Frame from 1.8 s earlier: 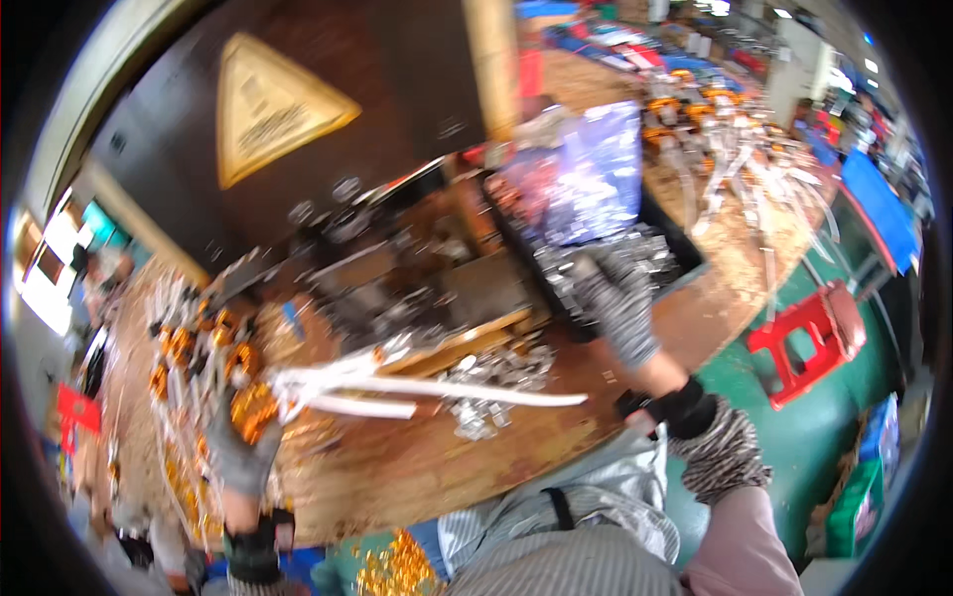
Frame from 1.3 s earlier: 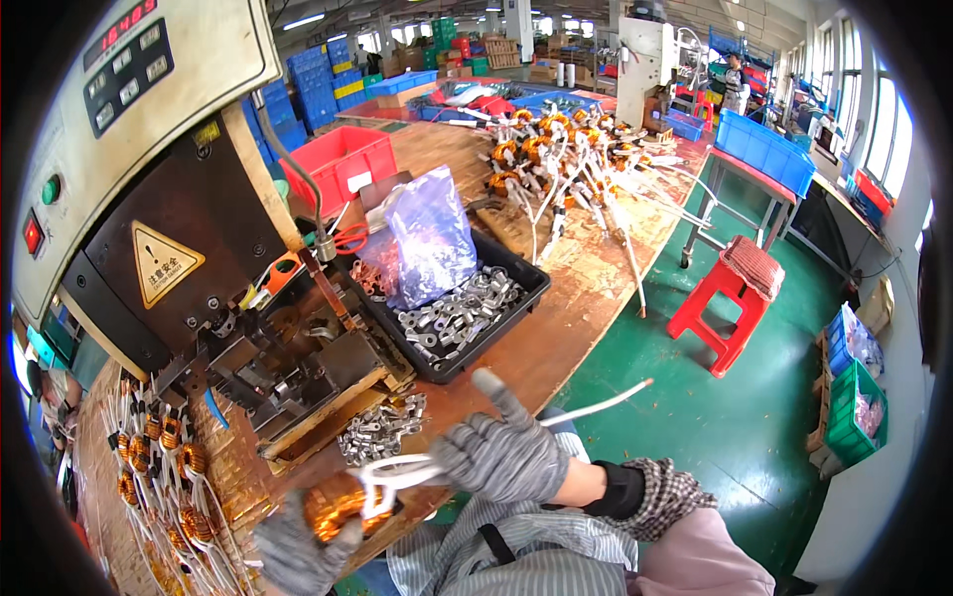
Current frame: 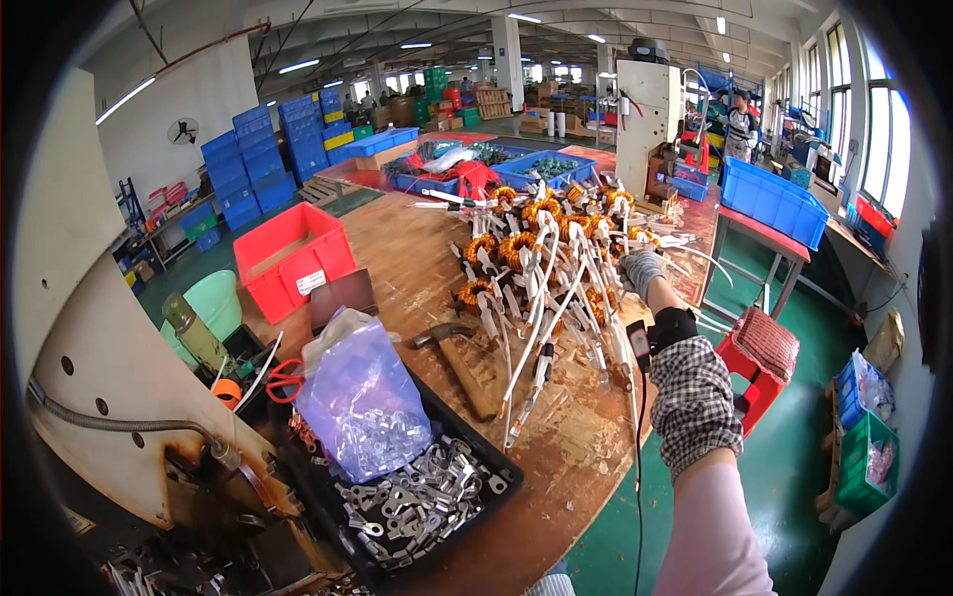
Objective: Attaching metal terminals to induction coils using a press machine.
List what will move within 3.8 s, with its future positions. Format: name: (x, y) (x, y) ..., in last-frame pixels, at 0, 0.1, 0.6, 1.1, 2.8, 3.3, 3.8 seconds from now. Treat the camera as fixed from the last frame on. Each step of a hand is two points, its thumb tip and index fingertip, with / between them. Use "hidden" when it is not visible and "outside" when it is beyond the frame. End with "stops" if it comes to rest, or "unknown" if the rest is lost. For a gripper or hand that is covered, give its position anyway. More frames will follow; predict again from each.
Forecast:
right hand: (605, 260)/(603, 266) (609, 265)/(607, 272) (639, 307)/(632, 308) (587, 433)/(580, 436) (577, 426)/(565, 408) unknown

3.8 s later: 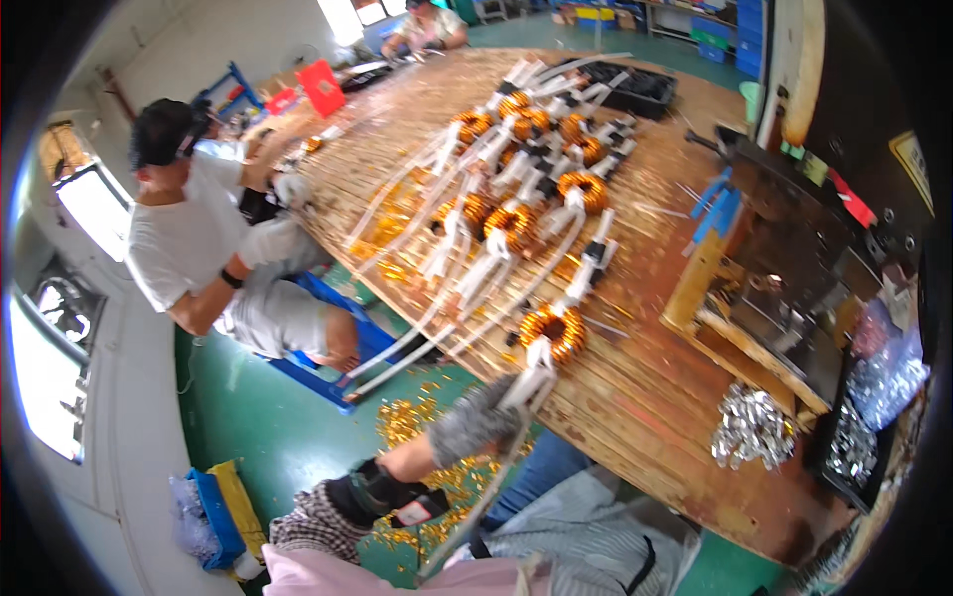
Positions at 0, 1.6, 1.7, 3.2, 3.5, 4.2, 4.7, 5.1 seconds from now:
copper coil with white leads: (552, 334) (581, 325) (579, 325) (664, 373) (619, 416) (651, 398) (665, 432) (685, 478)
left hand: (526, 412)/(529, 385) (541, 426)/(556, 399) (537, 431)/(554, 401) (558, 423)/(531, 394) (718, 421)/(753, 382) (562, 393)/(564, 386) (593, 284)/(594, 267) (519, 295)/(607, 261)

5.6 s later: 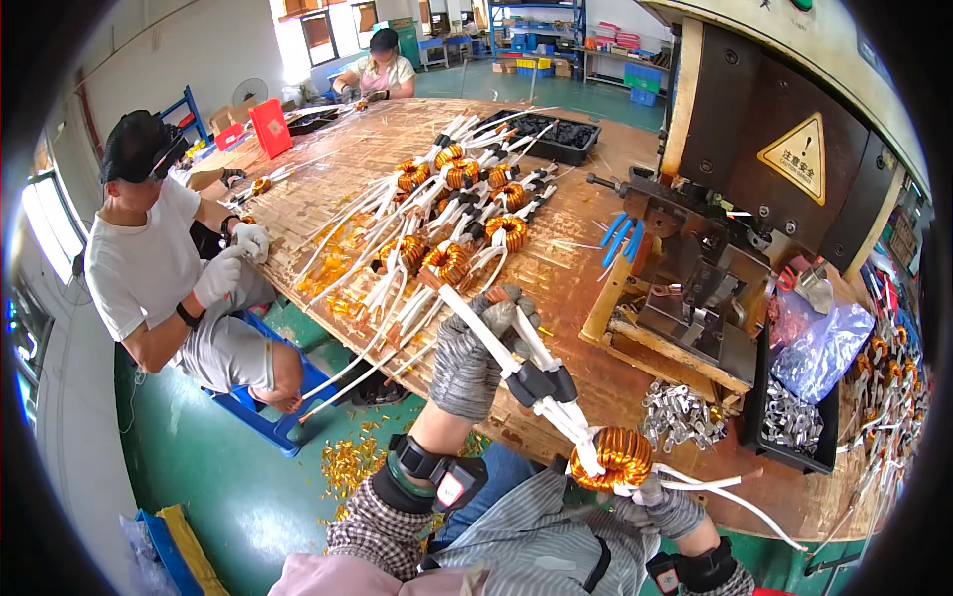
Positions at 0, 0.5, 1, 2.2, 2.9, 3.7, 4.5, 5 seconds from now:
copper coil with white leads: (610, 459) (615, 470) (609, 474) (545, 360) (544, 358) (539, 371) (538, 360) (537, 352)
left hand: (506, 304)/(514, 294) (490, 300)/(522, 293) (426, 316)/(455, 295) (619, 379)/(627, 361) (627, 403)/(629, 384) (575, 487)/(626, 462) (593, 421)/(583, 392) (607, 426)/(613, 404)
right hand: (648, 483)/(603, 490) (649, 490)/(609, 496) (644, 489)/(606, 481) (570, 396)/(576, 404) (594, 414)/(583, 404) (594, 411)/(576, 406) (598, 428)/(610, 432) (631, 412)/(610, 424)

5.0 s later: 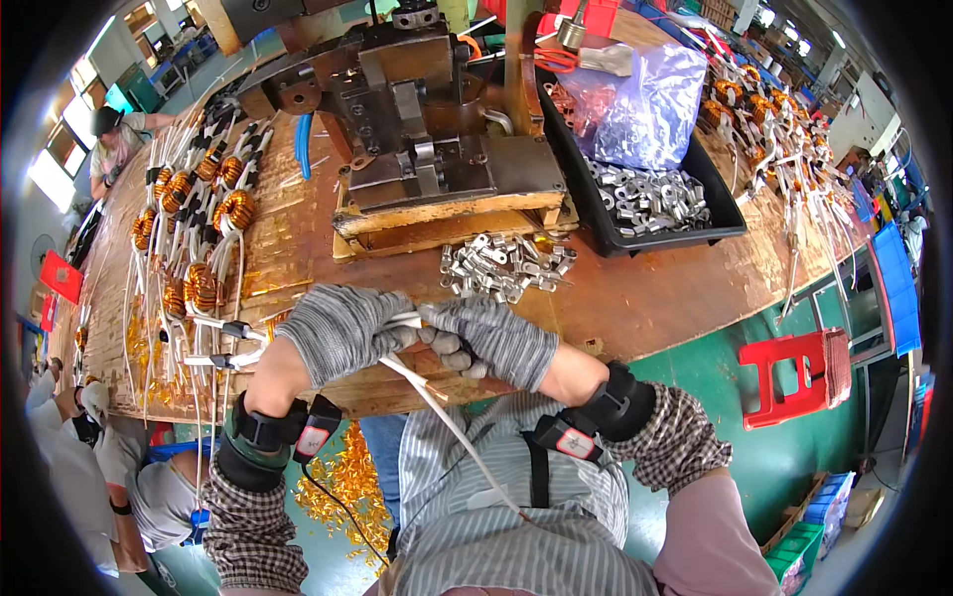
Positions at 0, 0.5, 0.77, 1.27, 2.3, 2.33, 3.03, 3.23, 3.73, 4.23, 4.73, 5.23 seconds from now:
copper coil with white leads: (278, 326) (293, 311) (284, 320) (287, 327) (291, 324) (290, 324) (291, 324) (286, 317) (329, 335) (291, 359) (284, 369) (271, 296)
large silver ring terminal: hidden hidden hidden (595, 163) (466, 315) (465, 315) (451, 319) (435, 311) (460, 319) (422, 365) (419, 357) (448, 292)
left hand: (407, 343)/(401, 314) (405, 348)/(407, 322) (407, 342)/(413, 317) (425, 329)/(424, 311) (434, 327)/(436, 309) (434, 327)/(435, 309) (435, 332)/(439, 309) (434, 329)/(436, 305) (360, 348)/(332, 308) (287, 368)/(283, 324) (271, 377)/(268, 333) (274, 324)/(259, 278)
right hand: (424, 310)/(415, 336) (625, 195)/(626, 183) (624, 182)/(628, 170) (607, 194)/(608, 193) (492, 329)/(486, 325) (492, 328)/(485, 322) (483, 332)/(474, 317) (469, 332)/(473, 309) (470, 321)/(467, 327) (420, 372)/(423, 362) (437, 369)/(417, 355) (500, 273)/(471, 283)

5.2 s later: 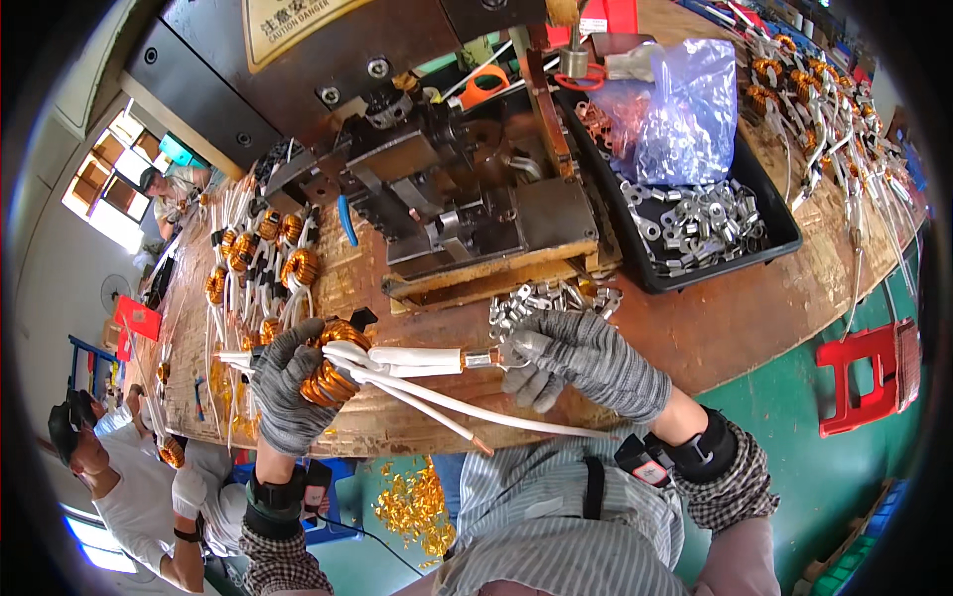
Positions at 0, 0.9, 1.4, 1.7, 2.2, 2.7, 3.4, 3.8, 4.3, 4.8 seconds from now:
copper coil with white leads: (334, 365) (325, 270) (325, 279) (323, 276) (332, 279) (296, 305) (179, 427) (300, 407) (360, 408) (366, 398)
large silver ring terminal: (485, 358) (463, 230) (467, 232) (465, 233) (487, 233) (462, 265) (113, 408) (181, 418) (286, 421) (292, 389)
left hand: (344, 378)/(325, 344) (320, 299)/(317, 255) (328, 308)/(322, 262) (324, 308)/(319, 263) (327, 303)/(322, 258) (301, 324)/(290, 288) (173, 441)/(182, 414) (278, 425)/(302, 392) (412, 460)/(387, 432) (463, 429)/(456, 388)
right hand: (531, 338)/(509, 345) (491, 211)/(488, 229) (494, 221)/(499, 237) (491, 216)/(510, 228) (660, 207)/(660, 211) (666, 205)/(666, 208) (532, 392)/(534, 352) (426, 444)/(403, 387) (451, 427)/(468, 419) (500, 430)/(523, 416)

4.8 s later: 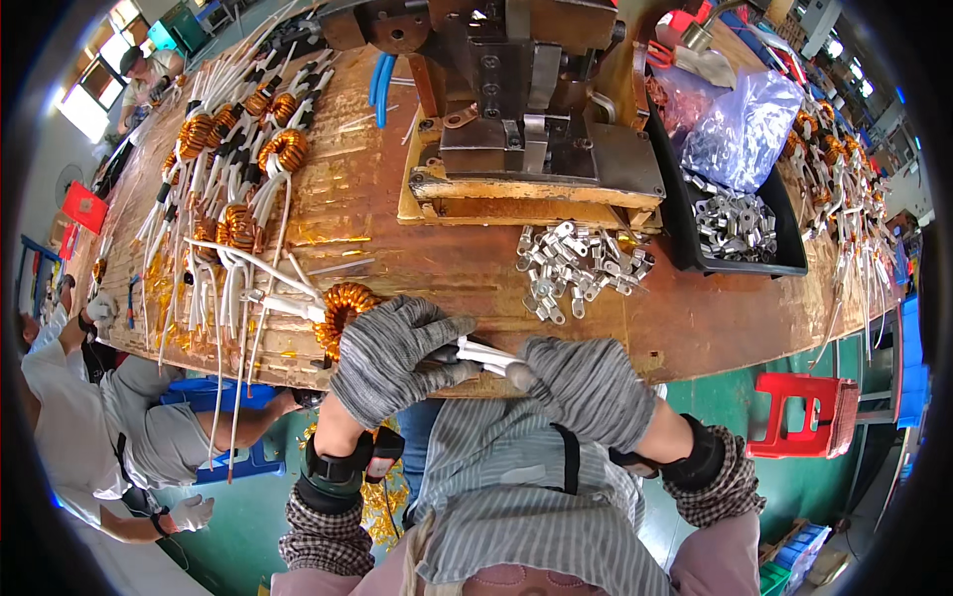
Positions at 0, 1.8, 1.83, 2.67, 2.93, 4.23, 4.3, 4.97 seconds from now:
copper coil with white leads: (348, 319) (361, 326) (361, 326) (360, 326) (363, 330) stops
large silver ring terminal: (253, 297) (271, 315) (270, 315) (270, 315) (276, 327) (283, 321) stops
large silver ring terminal: hidden (563, 334) (562, 334) (547, 327) (552, 310) (550, 330) stops
left hand: (463, 373)/(467, 323) (527, 351)/(537, 317) (527, 352)/(538, 317) (525, 348)/(531, 312) (511, 328)/(525, 299) (585, 378)/(588, 358) stops
right hand: (518, 380)/(539, 366) (585, 362)/(574, 342) (586, 361)/(574, 341) (566, 342)/(568, 312) (586, 367)/(593, 317) (606, 320)/(605, 296) (619, 328)/(617, 307) (611, 380)/(608, 370)

